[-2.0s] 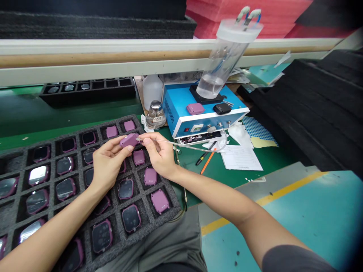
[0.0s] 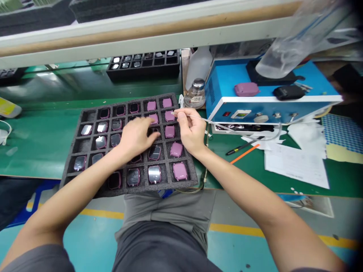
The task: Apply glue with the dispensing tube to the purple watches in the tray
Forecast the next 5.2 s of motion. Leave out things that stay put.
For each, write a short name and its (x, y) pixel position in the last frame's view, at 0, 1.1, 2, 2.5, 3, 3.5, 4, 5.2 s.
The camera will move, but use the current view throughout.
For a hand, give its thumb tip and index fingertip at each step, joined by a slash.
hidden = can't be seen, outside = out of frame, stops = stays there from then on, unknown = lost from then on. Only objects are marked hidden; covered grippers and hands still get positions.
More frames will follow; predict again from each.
clear glue dispensing tube: (227, 127) (217, 125) (214, 125) (214, 125) (216, 124) (221, 123) stops
left hand: (159, 132)/(155, 121) (166, 121)/(157, 118) (167, 122)/(159, 118) (167, 123)/(159, 118) (167, 122)/(158, 117) (167, 121)/(158, 114) stops

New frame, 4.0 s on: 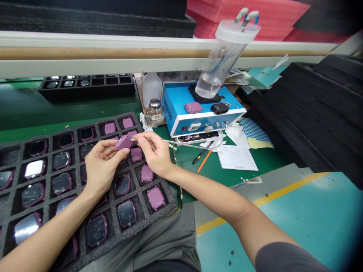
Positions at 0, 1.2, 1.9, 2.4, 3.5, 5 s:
clear glue dispensing tube: (184, 144) (183, 144) (183, 147) (189, 150) (184, 144) (176, 145)
purple watch: (126, 141) (126, 141) (117, 147) (121, 166) stops
purple watch: (122, 184) (122, 184) (122, 184) (122, 184) (129, 151) (128, 145)
left hand: (131, 150)/(119, 143) (131, 150)/(119, 143) (125, 151)/(119, 137) (117, 178)/(115, 159) (132, 151)/(128, 144) (131, 151)/(124, 148)
right hand: (139, 139)/(135, 139) (138, 139)/(135, 139) (143, 141)/(138, 141) stops

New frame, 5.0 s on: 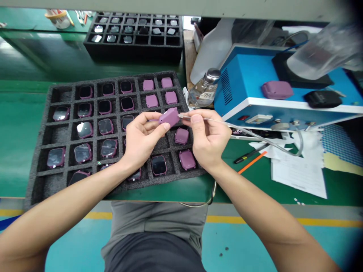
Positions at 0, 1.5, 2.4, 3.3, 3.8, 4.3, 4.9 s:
clear glue dispensing tube: (247, 131) (254, 129) (251, 132) (251, 130) (258, 138) (261, 138) (266, 132)
purple watch: (169, 117) (171, 113) (170, 116) (173, 113) (164, 130) (161, 144) (161, 144)
purple watch: (159, 165) (159, 165) (159, 165) (159, 165) (159, 165) (159, 165) (170, 123)
left hand: (174, 124)/(163, 119) (173, 124)/(163, 114) (175, 125)/(163, 117) (175, 124)/(162, 116) (166, 132)/(167, 122) (167, 164)/(155, 154) (174, 131)/(166, 113)
right hand: (196, 116)/(186, 116) (194, 111)/(184, 112) (193, 114)/(183, 115) (193, 112)/(183, 113) (201, 114)/(189, 114) (202, 113)/(190, 113) (204, 116)/(195, 113)

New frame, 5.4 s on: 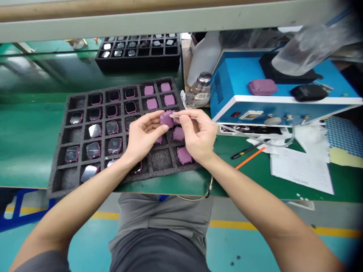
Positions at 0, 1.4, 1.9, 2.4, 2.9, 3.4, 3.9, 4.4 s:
purple watch: (167, 119) (166, 118) (167, 118) (167, 118) (167, 119) (167, 118) (166, 124) (161, 159)
left hand: (172, 129)/(166, 113) (172, 127)/(166, 111) (171, 126)/(165, 110) (172, 127)/(166, 110) (172, 129)/(167, 111) (172, 128)/(167, 110) (165, 133)/(168, 114) (146, 163)/(141, 157)

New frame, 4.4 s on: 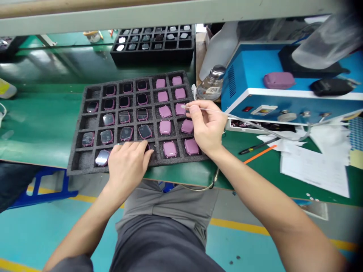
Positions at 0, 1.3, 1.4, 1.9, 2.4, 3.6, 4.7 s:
clear glue dispensing tube: (250, 122) (240, 120) (240, 120) (240, 120) (241, 118) (242, 118) (245, 123)
purple watch: hidden (176, 106) (175, 107) (175, 107) (178, 105) (176, 106) (147, 151)
left hand: (155, 149)/(151, 145) (180, 116)/(176, 104) (180, 117)/(176, 104) (180, 117)/(176, 104) (180, 115)/(176, 102) (180, 116)/(175, 102) (147, 156)/(144, 139)

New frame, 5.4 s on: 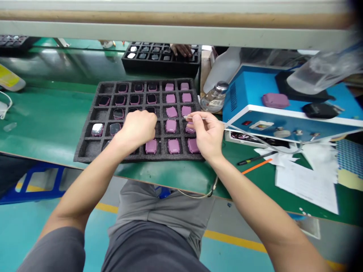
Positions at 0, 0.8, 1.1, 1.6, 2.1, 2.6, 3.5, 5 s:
clear glue dispensing tube: (244, 132) (240, 132) (239, 131) (238, 131) (237, 130) (236, 130) (237, 129) (239, 129)
purple watch: (162, 126) (173, 115) (175, 113) (176, 113) (176, 113) (176, 113) stops
left hand: (153, 128)/(153, 126) (178, 119)/(175, 110) (181, 118)/(175, 108) (181, 119)/(177, 108) (181, 119)/(177, 107) (182, 119)/(177, 108) (182, 119)/(177, 107) (183, 118)/(176, 105)

